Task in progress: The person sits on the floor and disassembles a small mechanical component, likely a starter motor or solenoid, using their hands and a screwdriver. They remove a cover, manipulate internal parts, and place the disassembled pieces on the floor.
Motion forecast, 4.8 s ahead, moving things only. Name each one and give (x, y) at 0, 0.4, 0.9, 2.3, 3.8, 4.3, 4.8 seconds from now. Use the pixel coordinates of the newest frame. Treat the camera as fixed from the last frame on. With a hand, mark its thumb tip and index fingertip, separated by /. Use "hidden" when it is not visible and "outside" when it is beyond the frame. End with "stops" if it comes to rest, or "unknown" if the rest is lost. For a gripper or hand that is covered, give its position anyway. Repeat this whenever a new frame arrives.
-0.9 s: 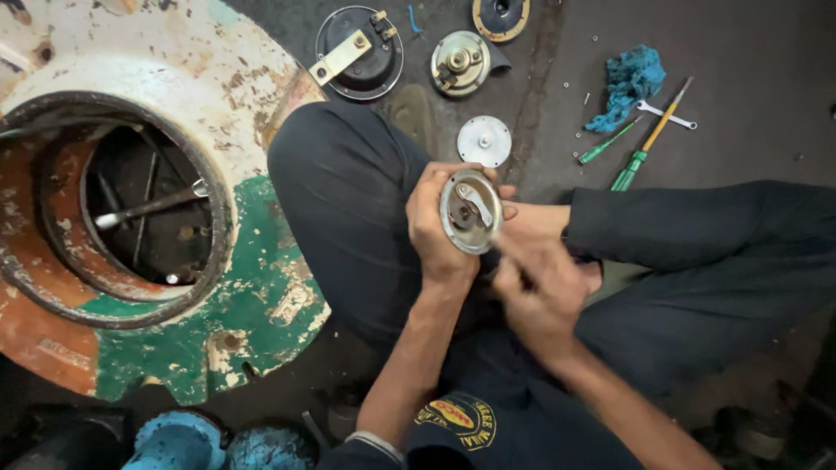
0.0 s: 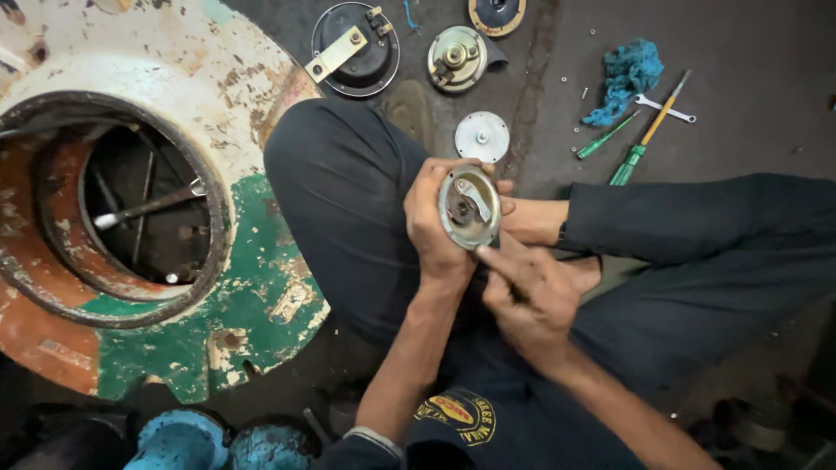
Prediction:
round metal horn housing: (469, 208) (474, 213) (471, 209) (473, 213) (476, 209) (482, 219) (441, 212)
small dark sandpaper strip: (486, 252) hidden hidden hidden (638, 36) hidden hidden
left hand: (448, 176)/(476, 173) (439, 176)/(472, 169) (434, 173)/(471, 170) (456, 178)/(480, 176) (451, 174)/(478, 175) (477, 195)/(488, 180) (377, 158)/(440, 165)
right hand: (504, 260)/(496, 240) (508, 250)/(506, 230) (504, 247)/(504, 224) (494, 228)/(488, 204) (659, 55)/(639, 24) unknown

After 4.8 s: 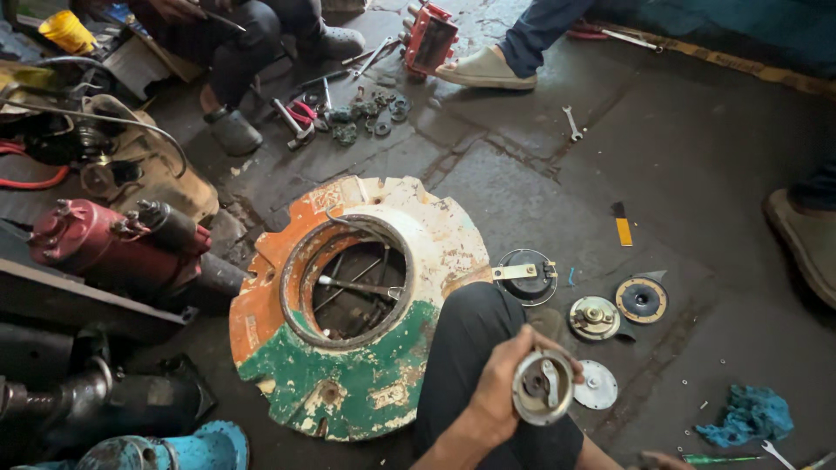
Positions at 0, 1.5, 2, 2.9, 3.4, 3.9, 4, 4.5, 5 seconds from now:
round metal horn housing: (542, 386) outside outside outside outside outside outside outside outside
left hand: (520, 328)/(556, 356) outside outside outside outside outside outside outside outside
right hand: (641, 451)/(636, 436) outside outside outside outside outside outside outside outside

